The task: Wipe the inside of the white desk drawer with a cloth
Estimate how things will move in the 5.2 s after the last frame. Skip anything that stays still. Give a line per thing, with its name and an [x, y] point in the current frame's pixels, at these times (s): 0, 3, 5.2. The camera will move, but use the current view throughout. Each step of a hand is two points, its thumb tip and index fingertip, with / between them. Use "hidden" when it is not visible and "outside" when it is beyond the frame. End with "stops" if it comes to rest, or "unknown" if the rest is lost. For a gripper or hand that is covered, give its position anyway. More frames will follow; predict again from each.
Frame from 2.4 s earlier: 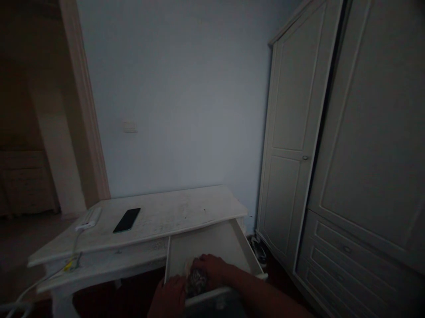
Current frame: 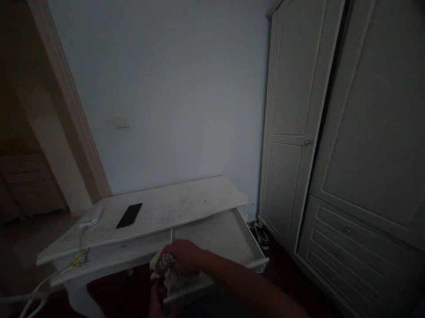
grey and beige patterned cloth: [164, 268] [211, 265] [227, 256]
left hand: [177, 289]/[168, 271] [205, 280]/[207, 252] [223, 277]/[232, 269]
right hand: [171, 271]/[161, 257] [218, 264]/[215, 259] [239, 259]/[233, 246]

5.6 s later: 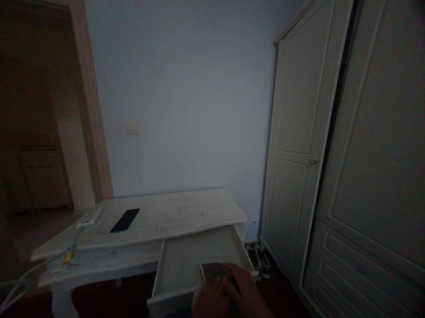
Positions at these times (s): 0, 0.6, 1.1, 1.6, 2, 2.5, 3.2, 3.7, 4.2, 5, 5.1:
grey and beige patterned cloth: [218, 278] [222, 283] [254, 299] [243, 307] [230, 298] [233, 288] outside outside outside [215, 292] [214, 262]
left hand: [225, 298]/[231, 287] [217, 301]/[225, 279] [178, 305]/[186, 281] [181, 304]/[185, 290] [179, 305]/[185, 289] [174, 282]/[180, 273] [162, 275]/[174, 267] [168, 284]/[175, 282] [166, 286]/[172, 280] [169, 287]/[173, 286] [179, 295]/[182, 291]
right hand: [227, 280]/[223, 266] [221, 303]/[216, 281] [264, 303]/[252, 287] [248, 305]/[242, 295] [237, 304]/[234, 287] [242, 307]/[236, 282] outside outside/[175, 317] outside [228, 304]/[221, 286] [219, 280]/[216, 258]

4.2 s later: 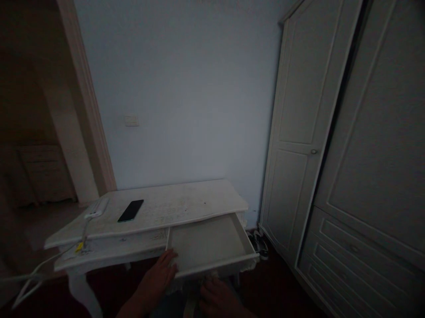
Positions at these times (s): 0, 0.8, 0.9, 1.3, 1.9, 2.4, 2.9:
grey and beige patterned cloth: [193, 299] [219, 272] [218, 246] [221, 235] [205, 258] [222, 238] [201, 237]
white desk drawer: [211, 246] [207, 244] [208, 247] [205, 248] [211, 255] stops
left hand: [174, 268]/[179, 262] [176, 268]/[180, 267] [186, 275]/[188, 271] [190, 283]/[195, 277] [193, 304]/[198, 285] [194, 305]/[198, 288] [200, 305]/[202, 288]
right hand: [197, 304]/[201, 302] [231, 282]/[225, 267] [223, 261]/[220, 242] [227, 244]/[224, 229] [207, 281]/[203, 247] [222, 248]/[226, 224] [194, 239]/[198, 227]

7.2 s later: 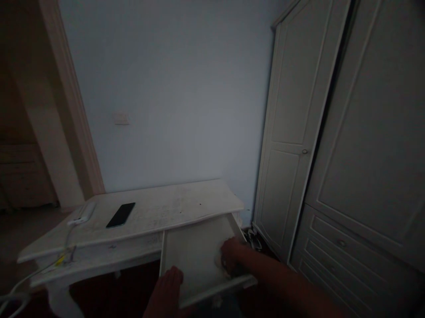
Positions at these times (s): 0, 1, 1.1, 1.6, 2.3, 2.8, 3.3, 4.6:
grey and beige patterned cloth: [227, 260] [220, 246] [218, 241] [176, 248] [222, 258] [189, 279] [203, 276] [177, 250]
left hand: [184, 302]/[181, 275] [189, 301]/[186, 275] [190, 301]/[186, 276] [190, 300]/[185, 275] [191, 304]/[184, 280] [189, 301]/[180, 272] [189, 301]/[183, 272] [185, 298]/[181, 266]
right hand: [221, 269]/[221, 257] [225, 253]/[217, 238] [221, 245]/[215, 232] [173, 257]/[171, 242] [227, 274]/[221, 244] [194, 294]/[188, 276] [217, 286]/[205, 272] [175, 265]/[176, 247]

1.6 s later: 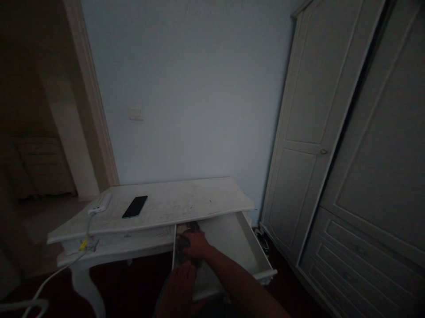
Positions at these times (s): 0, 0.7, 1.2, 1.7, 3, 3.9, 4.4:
grey and beige patterned cloth: [187, 243] [232, 256] [200, 273] [214, 272] [187, 244] [204, 262] [211, 272]
left hand: [201, 294]/[196, 270] [202, 298]/[195, 274] [200, 295]/[191, 266] [200, 294]/[194, 266] [195, 292]/[192, 260] [199, 296]/[195, 262] [199, 289]/[207, 255]
right hand: [184, 251]/[182, 236] [237, 272]/[230, 242] [205, 288]/[199, 270] [228, 283]/[216, 268] [185, 259]/[186, 242] [210, 277]/[206, 252] [226, 283]/[220, 270]

